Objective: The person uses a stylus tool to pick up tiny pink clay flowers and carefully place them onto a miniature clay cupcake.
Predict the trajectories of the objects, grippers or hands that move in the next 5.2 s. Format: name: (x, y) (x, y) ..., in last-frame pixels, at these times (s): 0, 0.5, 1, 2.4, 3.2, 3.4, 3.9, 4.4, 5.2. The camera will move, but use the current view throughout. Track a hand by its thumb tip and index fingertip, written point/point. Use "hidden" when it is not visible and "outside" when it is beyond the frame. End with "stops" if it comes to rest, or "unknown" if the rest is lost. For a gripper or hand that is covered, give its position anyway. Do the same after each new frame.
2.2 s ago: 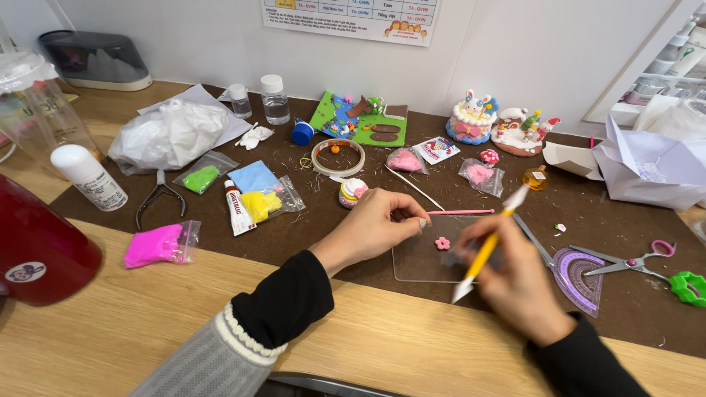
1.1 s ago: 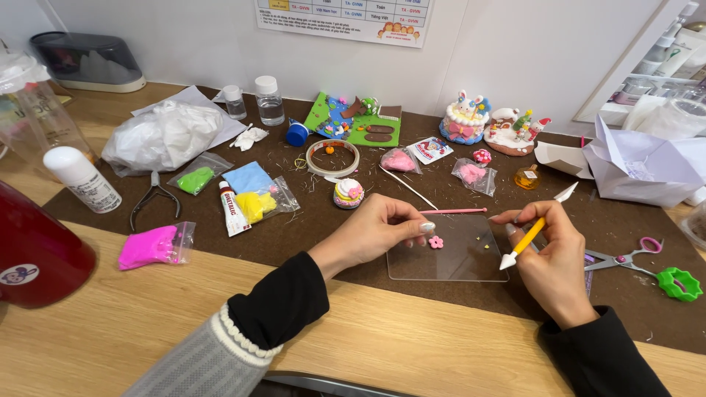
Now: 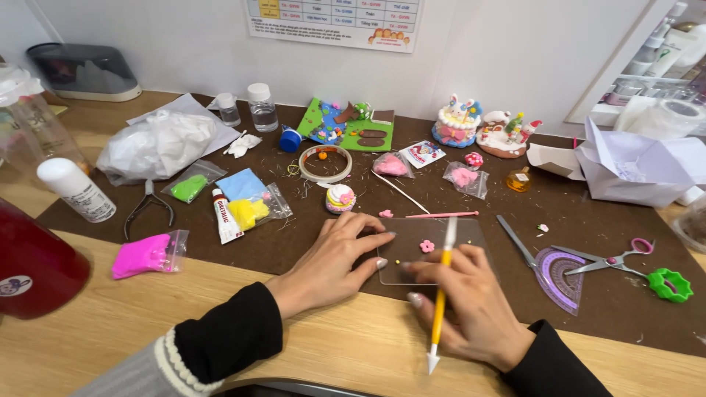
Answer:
yellow sculpting tool with white tips: (441, 296) (415, 298) (438, 285) (474, 263) stops
metal tweezers: (517, 241) (517, 241) (517, 241) (541, 208) (438, 236) (437, 238) (478, 232) (471, 235) (515, 233)
left hand: (383, 261)/(394, 238) (380, 261)/(388, 238) (389, 280)/(393, 241) (391, 280)/(396, 253) (388, 281)/(392, 253) (388, 282)/(392, 254) (419, 271)/(423, 238) (420, 274)/(422, 247) (428, 258)/(433, 234)
right hand: (412, 299)/(409, 276) (402, 306)/(391, 271) (422, 277)/(416, 269) (546, 204)/(553, 208) (428, 246)/(426, 234) (427, 247)/(424, 237) (461, 235)/(465, 226) (455, 240)/(456, 232) (496, 237)/(499, 231)

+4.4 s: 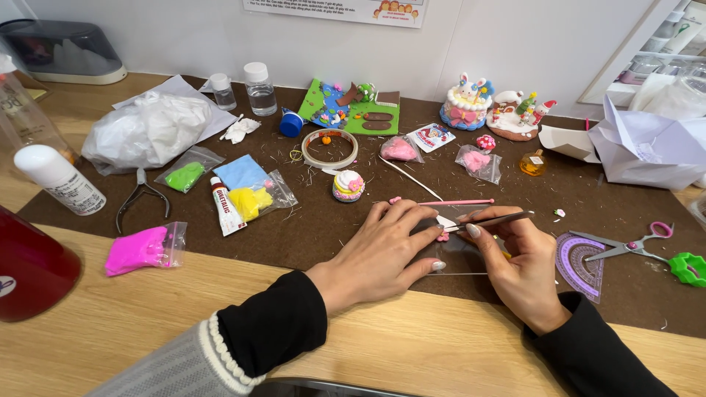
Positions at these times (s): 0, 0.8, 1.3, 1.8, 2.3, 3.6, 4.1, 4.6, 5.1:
metal tweezers: (491, 222) (538, 219) (559, 209) (568, 206) (541, 209) (567, 212) (555, 213) (559, 224) (557, 232)
left hand: (436, 264)/(437, 235) (446, 247)/(450, 221) (475, 197)/(484, 214) (461, 197)/(463, 208) (460, 196)/(464, 212) (458, 199)/(460, 217) (465, 211)/(464, 213) (455, 206)/(470, 213) (456, 204)/(467, 216)
right hand: (473, 227)/(474, 218) (517, 223)/(520, 217) (533, 210)/(542, 204) (540, 203)/(549, 195) (520, 210)/(520, 205) (545, 205)/(545, 206) (536, 207)/(535, 204) (538, 217)/(534, 211) (533, 223)/(528, 219)

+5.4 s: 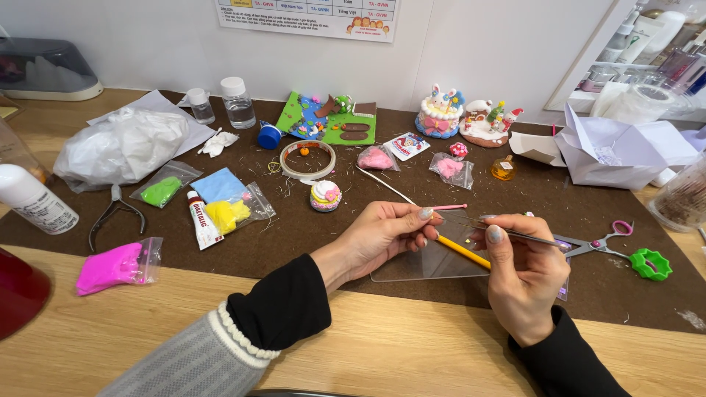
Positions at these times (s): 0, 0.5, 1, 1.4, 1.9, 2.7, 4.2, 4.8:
metal tweezers: (516, 234) (515, 234) (485, 233) (462, 242) (460, 243) (482, 234) (500, 227) (454, 202)
tiny pink clay flower: (417, 241) (417, 241) (417, 241) (417, 241) (417, 241) (417, 241) (417, 245) (308, 181)
left hand: (428, 214)/(441, 222) (430, 218)/(439, 221) (408, 230)/(414, 211) (407, 256)/(408, 242) (407, 256)/(408, 244) (412, 260)/(414, 241) (416, 246)/(419, 239) (311, 181)/(310, 168)
right hand: (494, 228)/(491, 223) (495, 228)/(491, 223) (475, 230)/(473, 227) (454, 239)/(449, 235) (452, 239)/(447, 237) (475, 230)/(472, 229) (488, 220)/(484, 219) (451, 209)/(445, 190)

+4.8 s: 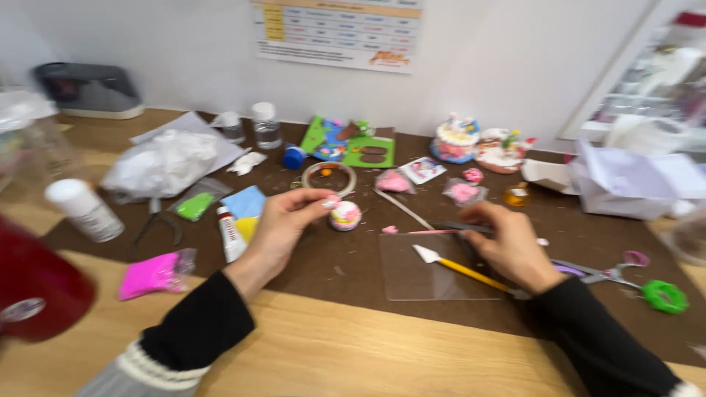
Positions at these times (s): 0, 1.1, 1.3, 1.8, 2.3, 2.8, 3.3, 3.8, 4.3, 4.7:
tiny pink clay flower: (331, 203) (336, 206) (342, 205) (346, 214) (347, 215) (345, 211) (346, 209) (342, 216) stops
left hand: (334, 203)/(333, 190) (336, 202)/(335, 191) (341, 201)/(341, 189) (344, 204)/(347, 196) (346, 205)/(346, 197) (339, 206)/(340, 197) (340, 203)/(339, 196) (339, 203)/(340, 191) (338, 208)/(340, 200) (337, 208)/(340, 200)
right hand: (466, 233)/(461, 215) (349, 234)/(344, 201) (347, 232)/(344, 201) (350, 234)/(347, 206) (348, 234)/(345, 205) (339, 232)/(341, 204) (341, 231)/(344, 204) (341, 239)/(340, 208) stops

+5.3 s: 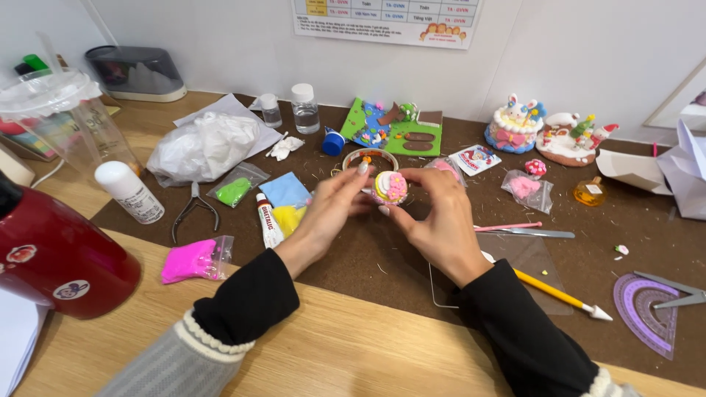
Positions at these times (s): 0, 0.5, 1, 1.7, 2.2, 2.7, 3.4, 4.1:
tiny pink clay flower: (397, 182) (381, 192) (391, 196) (397, 198) (397, 194) (396, 194) (392, 189) (392, 196)
miniature clay cupcake: (389, 189) (384, 195) (389, 198) (393, 200) (392, 197) (392, 199) stops
left hand: (367, 165)/(377, 168) (383, 169)/(395, 182) (394, 171)/(404, 179) (397, 172)/(405, 175) (401, 174)/(406, 170) (399, 167)/(408, 182) (393, 171)/(400, 188) (393, 173)/(401, 192)
right hand: (387, 210)/(399, 176) (391, 200)/(400, 167) (397, 184)/(397, 167) (400, 178)/(396, 171) (399, 174)/(391, 173) (403, 176)/(393, 169) (404, 186)/(395, 168) (402, 191)/(392, 178)

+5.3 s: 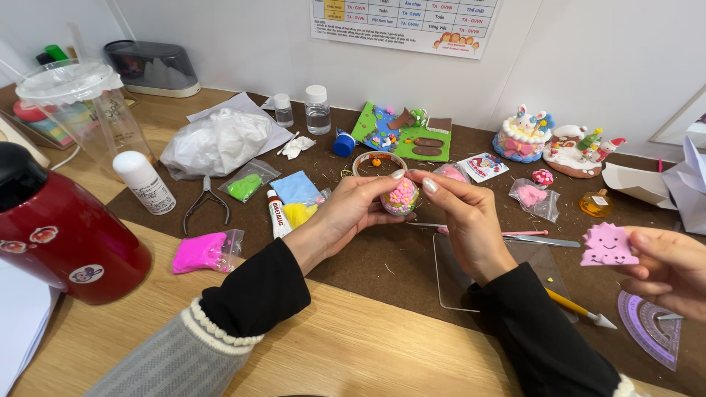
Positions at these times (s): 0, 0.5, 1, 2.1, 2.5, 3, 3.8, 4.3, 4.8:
tiny pink clay flower: (403, 191) (400, 191) (400, 190) (399, 193) (403, 187) (394, 189) (390, 185) (394, 188) (401, 187)
miniature clay cupcake: (400, 197) (398, 196) (398, 196) (396, 196) (398, 191) (394, 193) (389, 187) (391, 191) (395, 191)
left hand: (404, 171)/(411, 187) (401, 169)/(408, 186) (400, 166)/(407, 185) (398, 175)/(405, 178) (398, 179)/(408, 170) (392, 169)/(405, 174) (385, 158)/(399, 168) (395, 168)/(405, 176) (399, 183)/(406, 174)
right hand: (423, 183)/(414, 170) (426, 180)/(411, 175) (425, 180)/(408, 171) (430, 219)/(408, 172) (418, 216)/(403, 169) (414, 219)/(399, 171) (414, 223)/(394, 170) (395, 215)/(394, 171) (397, 210)/(401, 167)

